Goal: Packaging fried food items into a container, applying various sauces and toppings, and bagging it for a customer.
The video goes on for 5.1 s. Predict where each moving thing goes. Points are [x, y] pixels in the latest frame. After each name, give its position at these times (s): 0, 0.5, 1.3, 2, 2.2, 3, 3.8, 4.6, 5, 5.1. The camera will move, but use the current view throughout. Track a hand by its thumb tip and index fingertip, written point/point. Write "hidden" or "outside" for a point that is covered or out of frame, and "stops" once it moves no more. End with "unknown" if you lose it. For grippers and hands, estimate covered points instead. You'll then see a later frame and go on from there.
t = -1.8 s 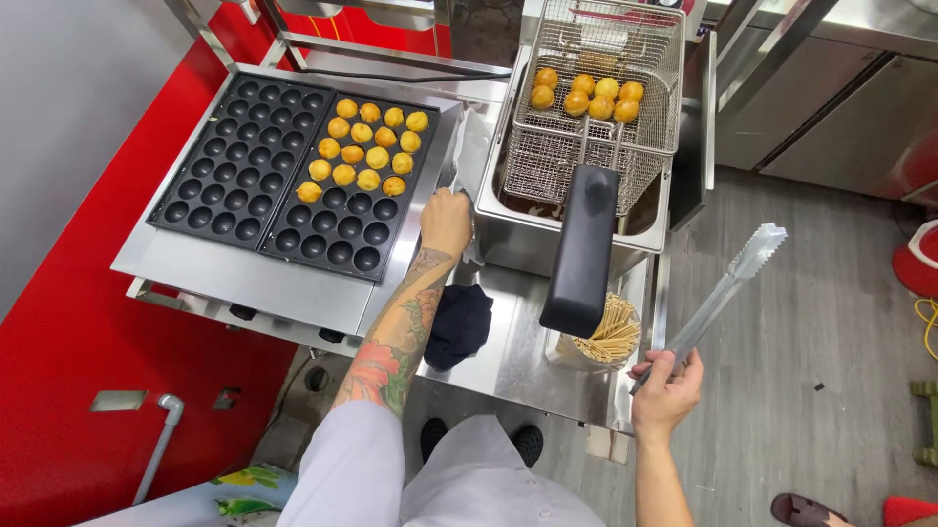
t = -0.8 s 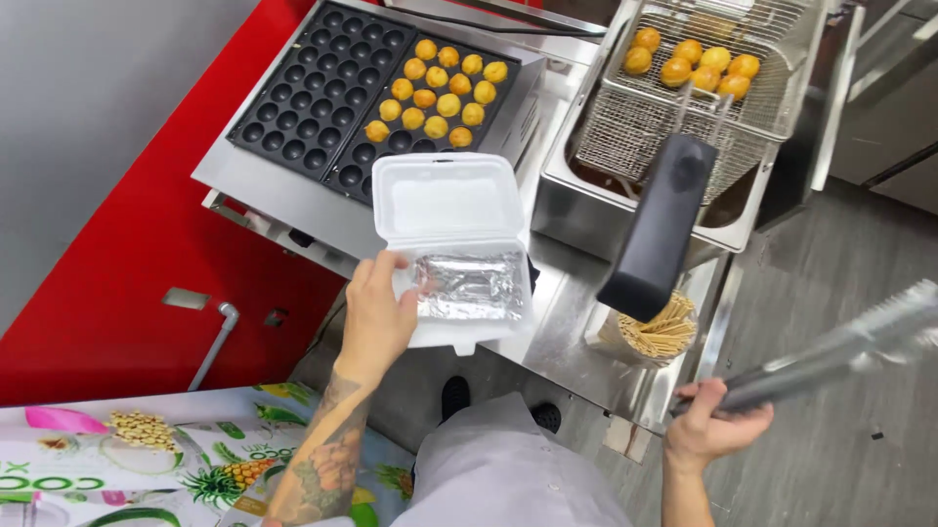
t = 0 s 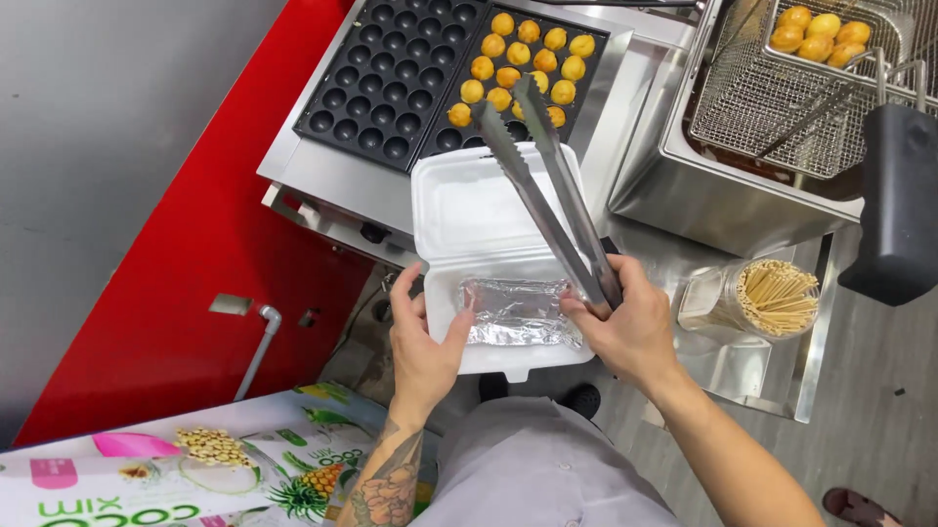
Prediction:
metal tongs: [554, 198] [522, 179] outside outside [934, 35] outside [719, 100] [860, 7] [783, 71] [683, 111]
white foam clamshell box with foil lining: [501, 261] [479, 244] [498, 173] [521, 128] [540, 124] [529, 116] [539, 119] [526, 114] [532, 102] [537, 97]
golden fried ball: [846, 56] [846, 56] [846, 56] outside [690, 65] [562, 162] [591, 143] [577, 142] [585, 137] [594, 134]
golden fried ball: [787, 38] [787, 38] [787, 38] [787, 38] [787, 38] [787, 38] [573, 136] [544, 158] [557, 149] [563, 145]
golden fried ball: [796, 19] [796, 19] [796, 19] [796, 19] [796, 19] [796, 19] [796, 19] [761, 22] [599, 96] [544, 134]
left hand: [470, 315]/[430, 268] [454, 281]/[454, 275] [461, 214]/[465, 192] [482, 154]/[498, 137] [496, 144]/[509, 127] [482, 133]/[509, 120] [487, 119]/[523, 116] [475, 123]/[508, 119] [470, 105]/[520, 102] [472, 98]/[530, 96]
right hand: [564, 300]/[595, 268] [543, 277]/[587, 233] outside outside outside outside [811, 111]/[808, 70] outside [859, 92]/[845, 59] [790, 119]/[786, 73]

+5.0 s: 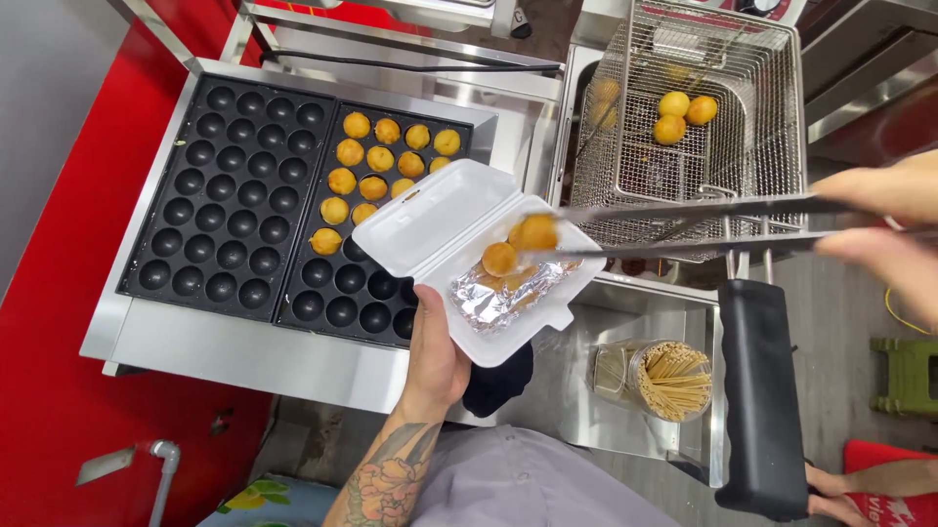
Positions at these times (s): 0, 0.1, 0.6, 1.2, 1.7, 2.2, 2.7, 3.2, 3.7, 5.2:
metal tongs: [711, 227] [629, 262] [791, 110] [692, 106] [709, 235] [616, 291] [827, 122] [706, 83] [707, 287] [713, 270]
white foam clamshell box with foil lining: [476, 256] [482, 257] [471, 264] [469, 260] [485, 256] [496, 260] [493, 254] [492, 249] [493, 256] [477, 252]
golden fried ball: [522, 239] [532, 238] [522, 246] [518, 241] [533, 247] [549, 252] [550, 243] [541, 235] [550, 241] [531, 235]
golden fried ball: [500, 259] [507, 258] [500, 265] [495, 262] [510, 265] [523, 268] [524, 263] [519, 257] [526, 264] [519, 264]
golden fried ball: [538, 234] [494, 276] [475, 288] [469, 286] [486, 283] [497, 284] [489, 283] [486, 284] [497, 287] [495, 290]
golden fried ball: [604, 114] [604, 114] [604, 114] [604, 114] [531, 239] [461, 294] [456, 291] [451, 295] [464, 298] [460, 300]
golden fried ball: [607, 91] [607, 91] [607, 91] [607, 91] [607, 91] [607, 91] [607, 91] [607, 91] [538, 293] [490, 327]
golden fried ball: [668, 129] [668, 129] [668, 129] [668, 129] [668, 129] [668, 129] [668, 129] [668, 129] [668, 129] [542, 278]
left hand: [417, 283]/[461, 248] [420, 284]/[471, 246] [421, 290]/[456, 252] [412, 289]/[456, 248] [420, 282]/[476, 247] [420, 287]/[484, 249] [416, 292]/[487, 237] [422, 301]/[476, 238] [428, 311]/[491, 252] [400, 296]/[466, 242]
right hand: [784, 255]/[761, 218] [730, 273]/[713, 228] [869, 129]/[884, 94] [748, 113]/[767, 87] [800, 266]/[782, 226] [720, 316]/[708, 262] [936, 160]/outside [756, 95]/[793, 85] [826, 296]/[807, 251] [846, 280]/[830, 241]

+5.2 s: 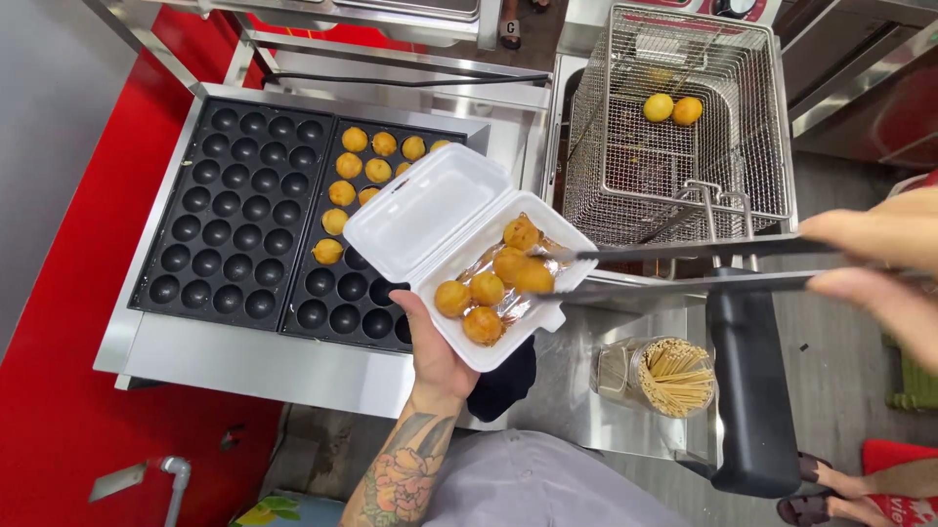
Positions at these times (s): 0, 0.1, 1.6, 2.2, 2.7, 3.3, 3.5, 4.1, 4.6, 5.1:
metal tongs: [696, 268] [653, 296] [697, 274] [726, 118] [742, 282] [673, 287] [830, 160] [785, 120] [856, 135] [716, 321]
white foam clamshell box with foil lining: [467, 250] [478, 256] [495, 256] [481, 264] [488, 249] [493, 258] [482, 255] [477, 248] [474, 240] [471, 264]
golden fried ball: [520, 234] [527, 236] [546, 251] [531, 246] [542, 235] [552, 250] [543, 249] [540, 238] [537, 232] [536, 261]
golden fried ball: [509, 262] [514, 265] [521, 276] [510, 272] [523, 263] [521, 267] [513, 268] [514, 259] [509, 252] [503, 280]
golden fried ball: [487, 288] [490, 288] [488, 286] [480, 284] [490, 274] [489, 286] [484, 288] [486, 282] [480, 274] [469, 299]
golden fried ball: [453, 299] [455, 300] [459, 304] [451, 306] [462, 297] [462, 307] [456, 311] [460, 305] [453, 297] [438, 321]
golden fried ball: [482, 325] [485, 326] [475, 336] [464, 338] [481, 326] [481, 336] [476, 339] [477, 330] [476, 319] [465, 342]
golden fried ball: [533, 278] [521, 306] [507, 316] [492, 316] [511, 302] [512, 316] [506, 318] [504, 308] [505, 297] [496, 322]
pale golden fried ball: [658, 107] [658, 107] [658, 107] [666, 120] [577, 271] [547, 298] [538, 295] [536, 284] [535, 277] [529, 308]
golden fried ball: [687, 110] [687, 110] [687, 110] [687, 110] [687, 110] [687, 110] [687, 110] [729, 126] [697, 100] [564, 301]
left hand: [392, 290]/[458, 242] [393, 290]/[460, 242] [392, 284]/[470, 239] [383, 291]/[458, 239] [397, 279]/[471, 232] [396, 285]/[476, 239] [391, 288]/[477, 238] [398, 287]/[468, 232] [393, 280]/[456, 231] [371, 301]/[455, 241]
right hand: [822, 275]/[808, 238] [771, 299]/[753, 251] [801, 302]/[790, 246] [781, 129]/[820, 119] [849, 318]/[835, 266] [809, 312]/[799, 258] outside [857, 134]/[869, 129] outside [821, 391]/[837, 332]

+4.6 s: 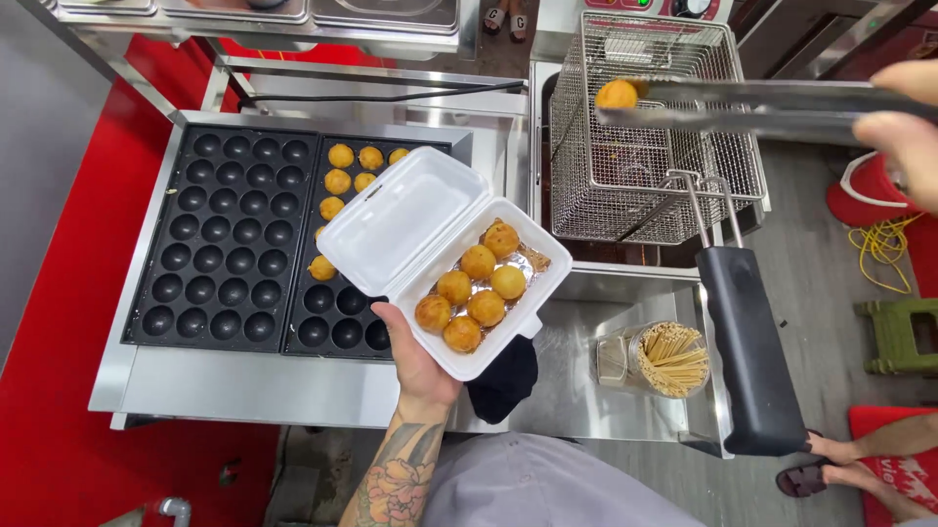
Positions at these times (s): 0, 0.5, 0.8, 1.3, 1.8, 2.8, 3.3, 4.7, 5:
metal tongs: [762, 107] [674, 291] [666, 334] [593, 414] [539, 317] [505, 316] [467, 314] hidden hidden
white foam clamshell box with foil lining: [443, 256] [442, 278] [446, 291] [298, 355] [249, 348] [219, 318] [208, 327] [257, 359] [260, 361]
golden fried ball: [500, 239] [502, 265] [507, 281] [359, 326] [300, 321] [274, 288] [263, 301] [304, 338] [309, 342]
golden fried ball: [478, 262] [475, 288] [479, 304] [336, 359] [277, 351] [251, 318] [239, 330] [292, 365] [295, 368]
golden fried ball: [454, 287] [447, 312] [451, 330] [313, 396] [251, 382] [225, 350] [210, 358] [275, 394] [278, 398]
golden fried ball: [432, 313] [420, 338] [422, 355] [288, 433] [223, 415] [202, 382] [180, 390] [260, 426] [263, 430]
golden fried ball: [462, 334] [449, 363] [450, 382] [325, 447] [257, 432] [238, 396] [212, 410] [283, 441] [286, 447]
golden fried ball: [485, 307] [477, 339] [480, 357] [348, 413] [284, 403] [262, 369] [243, 381] [299, 415] [305, 418]
pale golden fried ball: [509, 283] [507, 311] [510, 326] [372, 370] [327, 366] [300, 337] [294, 351] hidden [343, 384]
golden fried ball: [617, 98] [519, 310] [538, 309] [393, 337] [344, 337] [311, 307] [306, 322] [308, 355] [308, 368]
dark brown sauce squeeze bottle: [235, 13] [235, 13] [235, 13] [235, 13] [235, 13] hidden hidden [385, 371] [400, 319]
left hand: [371, 307]/[426, 251] [352, 328]/[425, 261] [351, 342]/[435, 273] [209, 451]/[279, 349] [136, 428]/[219, 350] [119, 396]/[192, 337] [91, 394]/[197, 324] [175, 423]/[269, 354] [180, 427]/[278, 356]
right hand: [860, 128]/[865, 120] [774, 334]/[774, 279] [783, 401]/[791, 347] [620, 453]/[610, 446] [544, 330]/[551, 336] outside unknown

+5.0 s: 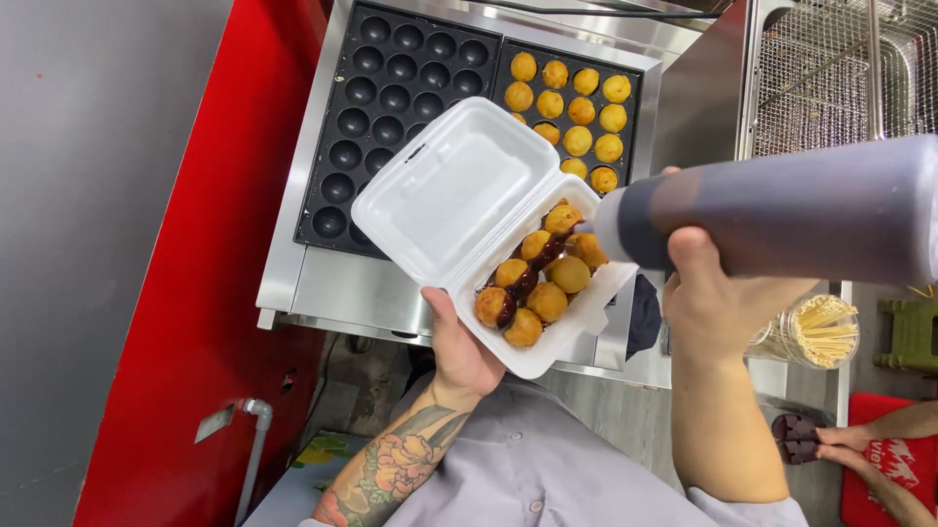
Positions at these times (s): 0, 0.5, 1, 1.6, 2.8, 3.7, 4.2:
white foam clamshell box with foil lining: [494, 231] [484, 228] [480, 223] [480, 230] [470, 221] [471, 226] [450, 217]
golden fried ball: [563, 220] [554, 213] [548, 202] [543, 206] [538, 197] [535, 197] [508, 181]
golden fried ball: [538, 246] [531, 241] [530, 230] [523, 233] [519, 227] [515, 227] [491, 214]
golden fried ball: [513, 275] [508, 269] [504, 261] [497, 269] [497, 261] [496, 262] [473, 249]
golden fried ball: [494, 306] [491, 300] [484, 292] [473, 301] [478, 296] [476, 294] [454, 284]
golden fried ball: [523, 328] [521, 321] [513, 316] [509, 318] [514, 315] [514, 314] [494, 297]
golden fried ball: [547, 302] [541, 297] [537, 294] [532, 290] [537, 282] [536, 281] [514, 265]
pale golden fried ball: [569, 274] hidden hidden [555, 261] [557, 249] [556, 248] [531, 229]
golden fried ball: [588, 249] [583, 234] [578, 219] [577, 231] [576, 215] [574, 214] [549, 192]
dark brown sauce squeeze bottle: [777, 212] [709, 242] [686, 263] [789, 158] [743, 249] [773, 176] [694, 116]
left hand: [421, 287]/[492, 230] [424, 283]/[490, 230] [425, 277]/[490, 224] [404, 281]/[470, 223] [408, 279]/[469, 218] [408, 279]/[467, 218] [378, 272]/[436, 207]
right hand: [685, 228]/[772, 178] [616, 268]/[676, 223] [582, 283]/[629, 253] [729, 171]/[755, 144] [657, 265]/[723, 220] [688, 195]/[724, 167] [668, 119]/[664, 100]

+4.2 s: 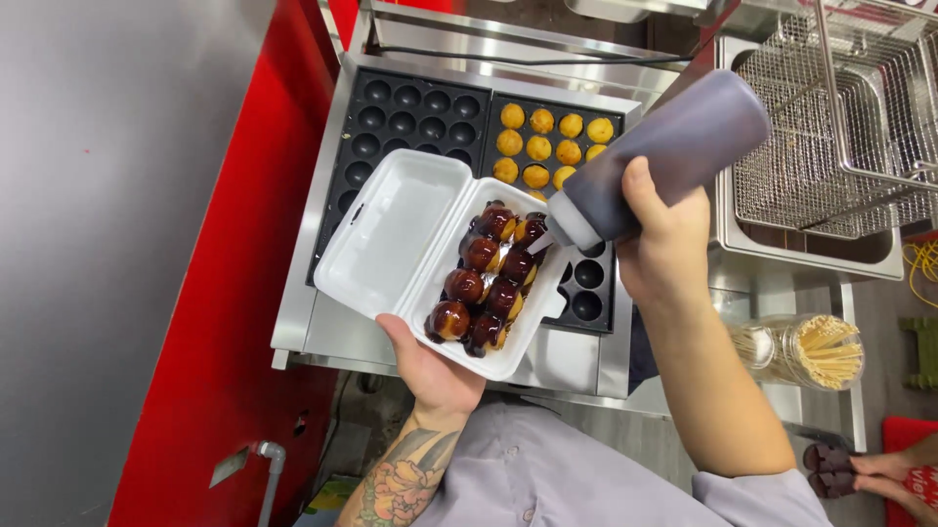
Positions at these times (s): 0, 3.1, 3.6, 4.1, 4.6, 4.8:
white foam clamshell box with foil lining: [443, 258] hidden [382, 176] [405, 183] [469, 195] [473, 197]
golden fried ball: [495, 222] hidden [431, 132] [458, 144] [535, 178] [541, 183]
golden fried ball: [481, 253] hidden [415, 166] [440, 177] [513, 204] [519, 207]
golden fried ball: [465, 287] hidden [401, 202] [425, 212] [490, 230] [496, 233]
golden fried ball: [448, 321] hidden [386, 238] [410, 246] [467, 258] [474, 259]
golden fried ball: [487, 332] hidden [425, 249] [446, 259] [495, 280] [500, 282]
golden fried ball: [504, 300] hidden [442, 216] [464, 226] [520, 254] [517, 257]
pale golden fried ball: [519, 266] hidden [457, 180] [480, 191] [538, 228] hidden
golden fried ball: [533, 231] hidden [470, 142] [495, 157] hidden hidden
dark brown sauce squeeze bottle: [660, 158] outside outside outside hidden hidden
orange sauce squeeze bottle: hidden outside outside outside [665, 139] [652, 165]
right hand: [634, 163]/[631, 145] outside outside outside [692, 176]/[653, 118] [645, 219]/[651, 125]

